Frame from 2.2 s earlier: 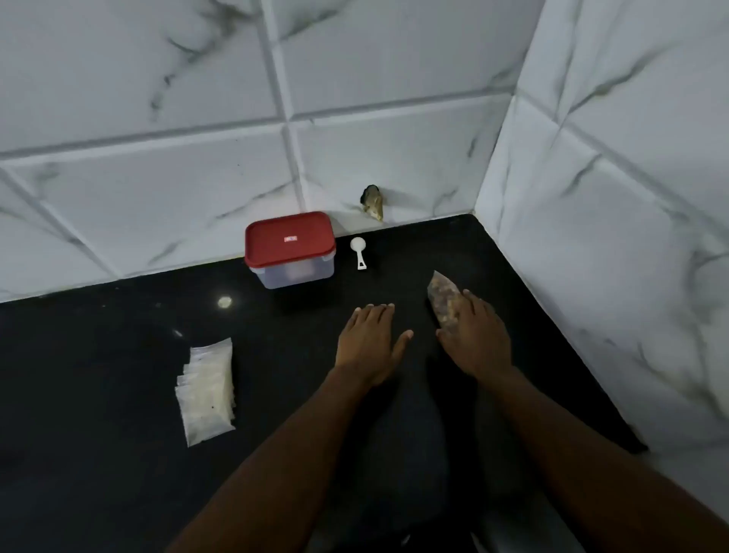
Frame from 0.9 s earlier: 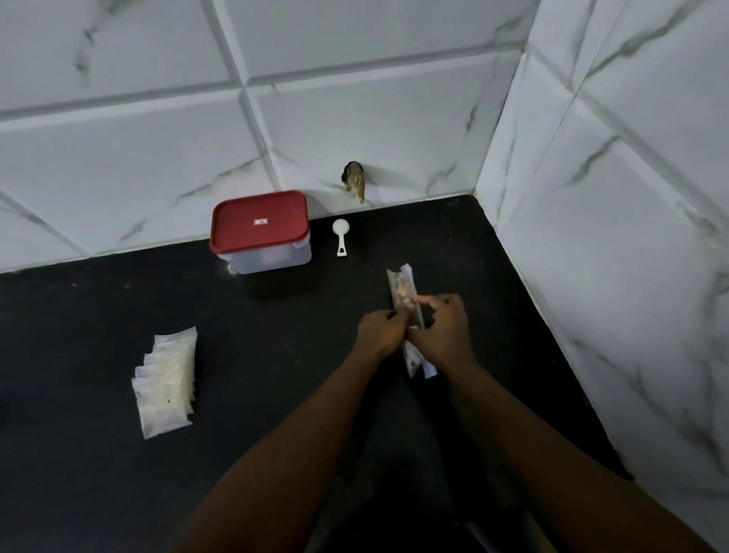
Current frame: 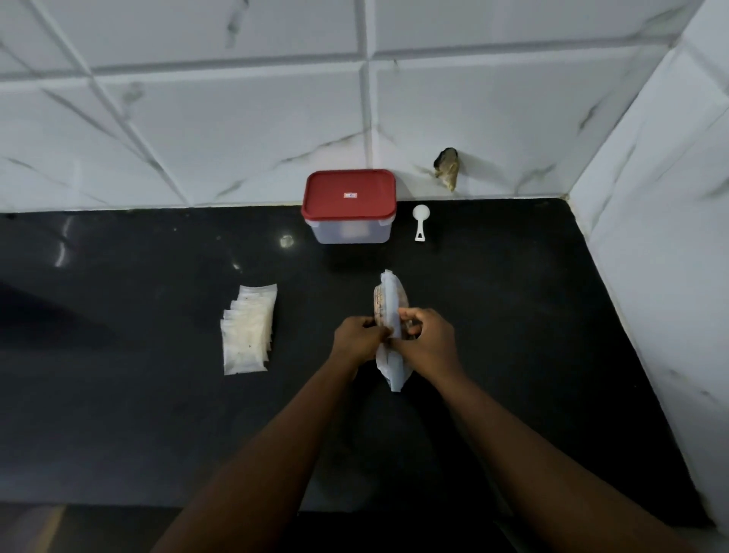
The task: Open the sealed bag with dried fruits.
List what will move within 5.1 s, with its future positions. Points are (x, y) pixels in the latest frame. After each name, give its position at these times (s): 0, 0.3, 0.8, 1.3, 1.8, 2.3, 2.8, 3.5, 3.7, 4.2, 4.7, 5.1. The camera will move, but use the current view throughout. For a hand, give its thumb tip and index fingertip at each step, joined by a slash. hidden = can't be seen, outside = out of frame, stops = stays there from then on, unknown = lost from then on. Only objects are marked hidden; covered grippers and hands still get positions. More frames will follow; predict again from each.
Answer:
blue-zip bag of dried fruits: (392, 330) (367, 332) (365, 332) (362, 328) (364, 327) (363, 324) (358, 323) (364, 321) (367, 321) (368, 317) (378, 334) (377, 334)
left hand: (387, 331)/(387, 330) (361, 333)/(363, 330) (354, 320)/(360, 324) (362, 308)/(368, 312) (363, 306)/(369, 303) (367, 297)/(370, 292) (364, 290)/(370, 283) (342, 295)/(353, 296) (314, 288)/(326, 288) (324, 290)/(339, 290) (334, 314)/(348, 309) (354, 307)/(355, 299)
right hand: (388, 337)/(399, 313) (362, 337)/(373, 317) (370, 323)/(370, 324) (366, 320)/(371, 313) (382, 310)/(370, 313) (370, 302)/(372, 292) (364, 301)/(369, 287) (389, 287)/(379, 293) (420, 284)/(414, 286) (419, 286)/(407, 286) (418, 304)/(399, 307) (398, 304)/(397, 296)

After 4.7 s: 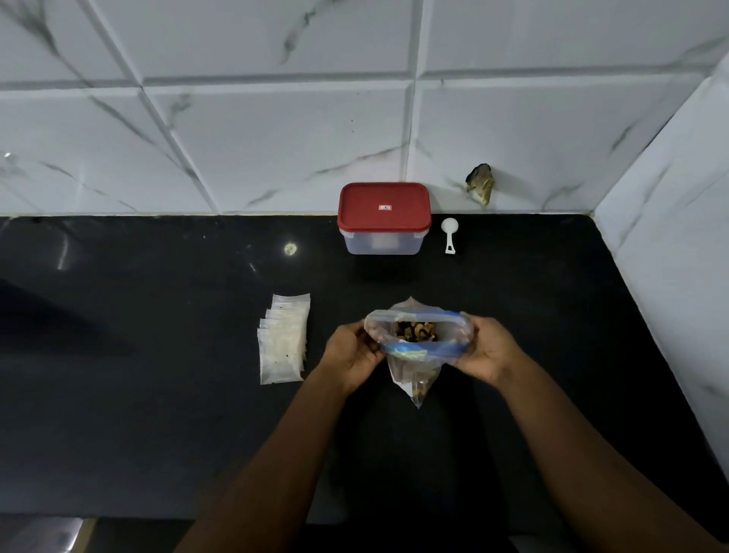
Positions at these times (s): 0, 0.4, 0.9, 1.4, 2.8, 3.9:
left hand: (372, 325)/(387, 321) (395, 318)/(394, 311) (396, 300)/(408, 306) (389, 314)/(385, 339) (388, 315)/(393, 318) (401, 347)/(401, 356)
right hand: (460, 317)/(439, 319) (441, 317)/(439, 309) (443, 301)/(432, 312) (449, 327)/(455, 342) (443, 319)/(441, 320) (456, 346)/(455, 354)

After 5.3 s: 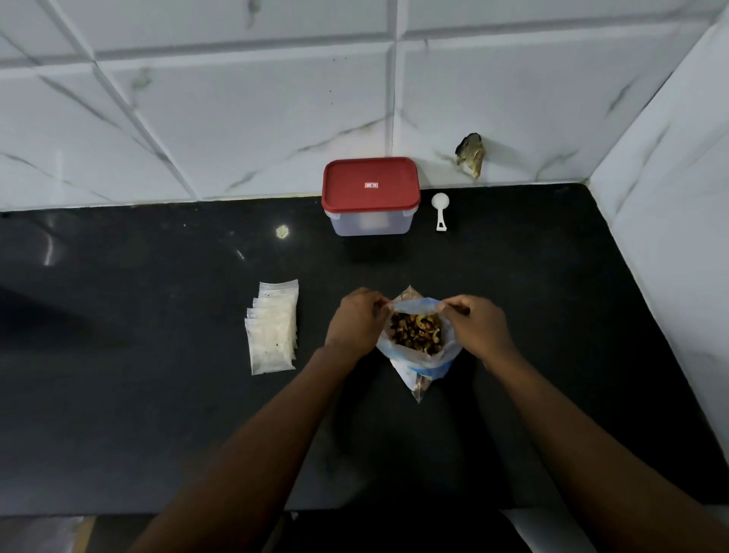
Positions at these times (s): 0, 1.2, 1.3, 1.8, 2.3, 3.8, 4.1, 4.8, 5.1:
blue-zip bag of dried fruits: (418, 341) (418, 337) (418, 337) (419, 331) (421, 332) (429, 329) (427, 328) (466, 330) (491, 327)
left hand: (387, 304)/(388, 303) (397, 321)/(383, 336) (402, 325)/(393, 346) (390, 338)/(404, 339) (395, 331)/(401, 336) (397, 316)/(396, 305) (397, 322)/(402, 310) (448, 335)/(446, 311) (480, 334)/(475, 305)
right hand: (442, 307)/(440, 304) (445, 319)/(455, 328) (446, 330)/(455, 341) (457, 340)/(448, 338) (460, 334)/(450, 334) (462, 315)/(459, 311) (459, 313)/(452, 312) (501, 307)/(495, 308) (531, 303)/(520, 302)

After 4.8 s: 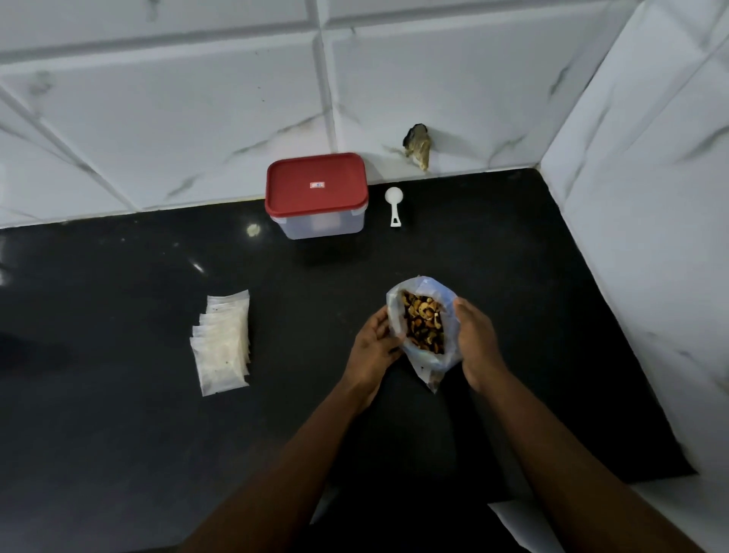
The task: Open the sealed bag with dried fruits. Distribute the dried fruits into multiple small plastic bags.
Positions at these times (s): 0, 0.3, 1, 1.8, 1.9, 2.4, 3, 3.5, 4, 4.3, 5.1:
blue-zip bag of dried fruits: (425, 327) (451, 321) (460, 319) stops
small clear plastic bag: (219, 365) (219, 365) (219, 365) (219, 365) (219, 365) (219, 365) (222, 360) (229, 354) (279, 340) (320, 338) (375, 331)
left hand: (402, 336)/(400, 311) (434, 332)/(429, 303) (472, 334)/(445, 295) (416, 323)/(395, 295) (399, 327)/(384, 302) (276, 350)/(262, 338) (209, 365)/(188, 348) (199, 353)/(193, 340) (261, 331)/(267, 310) (339, 364)/(320, 305) (395, 355)/(378, 303)
right hand: (454, 303)/(450, 303) (483, 297)/(475, 295) (497, 286)/(482, 287) (437, 314)/(440, 288) (418, 320)/(417, 298) (294, 357)/(288, 342) (226, 355)/(237, 339) (233, 340)/(237, 337) (289, 326)/(285, 329) (326, 338)/(326, 338) (393, 321)/(394, 318)

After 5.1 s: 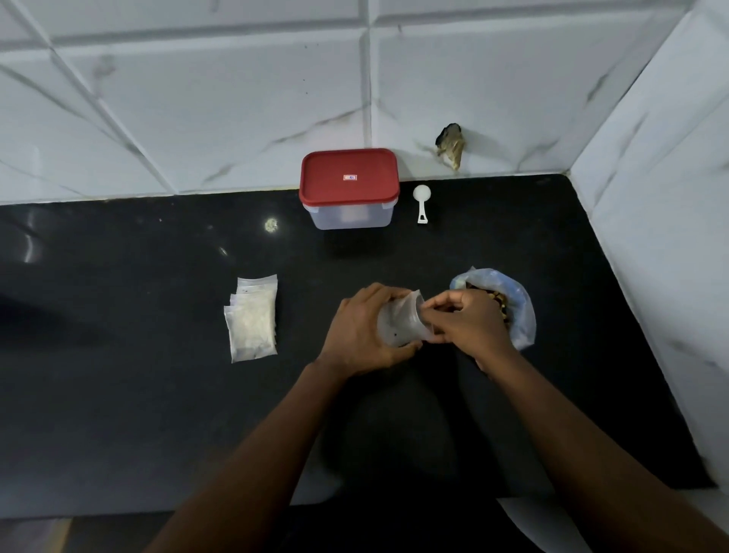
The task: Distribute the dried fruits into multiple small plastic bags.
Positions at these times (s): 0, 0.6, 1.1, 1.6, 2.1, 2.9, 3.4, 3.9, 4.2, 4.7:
small clear plastic bag: (402, 320) (405, 313) (398, 276) (399, 255) (402, 254) (417, 295) (449, 327) (452, 330) stops
white measuring spoon: (421, 203) (421, 203) (421, 203) (421, 203) (419, 200) (454, 259) (521, 300) (512, 302) (514, 307) (512, 315)
left hand: (422, 344)/(408, 294) (423, 328)/(413, 290) (414, 289)/(401, 254) (415, 264)/(403, 233) (414, 262)/(403, 232) (434, 311)/(425, 274) (465, 344)/(458, 308) stops
right hand: (421, 312)/(422, 309) (427, 300)/(425, 298) (426, 255)/(427, 259) (419, 222)/(427, 213) (417, 219)/(425, 216) (476, 265)/(469, 274) (526, 310)/(532, 309) (515, 313)/(517, 306) (519, 316)/(522, 311) (519, 321)/(518, 316)

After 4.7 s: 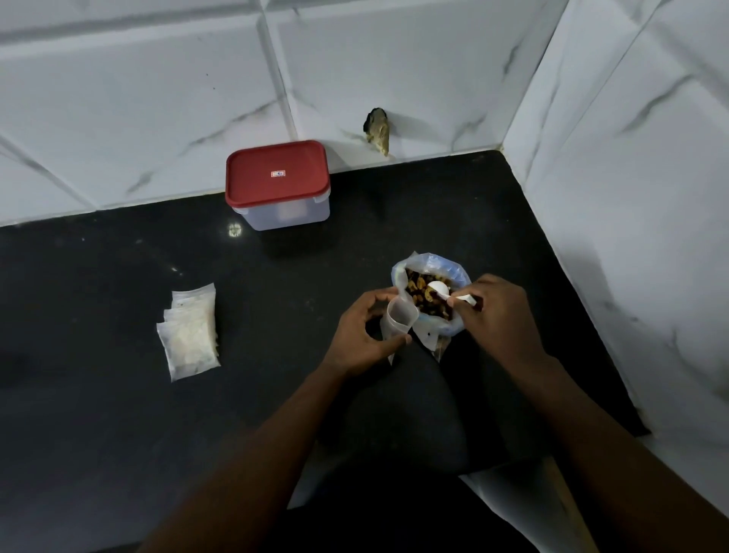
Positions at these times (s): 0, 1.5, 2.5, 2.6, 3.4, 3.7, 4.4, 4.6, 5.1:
small clear plastic bag: (398, 319) (396, 321) (391, 305) (390, 304) (386, 310) (387, 314) (392, 316) (394, 317) (390, 312)
white measuring spoon: (450, 295) (420, 304) (425, 277) (419, 282) (450, 285) (427, 285) (431, 292) (423, 291) (426, 288)
left hand: (407, 333)/(396, 294) (406, 335)/(394, 299) (403, 318)/(391, 284) (402, 315)/(390, 281) (395, 324)/(385, 289) (395, 331)/(388, 295) (400, 332)/(392, 296) (402, 333)/(395, 297) (396, 328)/(392, 292)
right hand: (456, 301)/(455, 296) (433, 303)/(434, 308) (446, 284)/(441, 291) (437, 291)/(433, 290) (457, 297)/(456, 290) (437, 294)/(434, 293) (432, 293)/(436, 299) (432, 288)/(437, 299) (438, 288)/(440, 296)

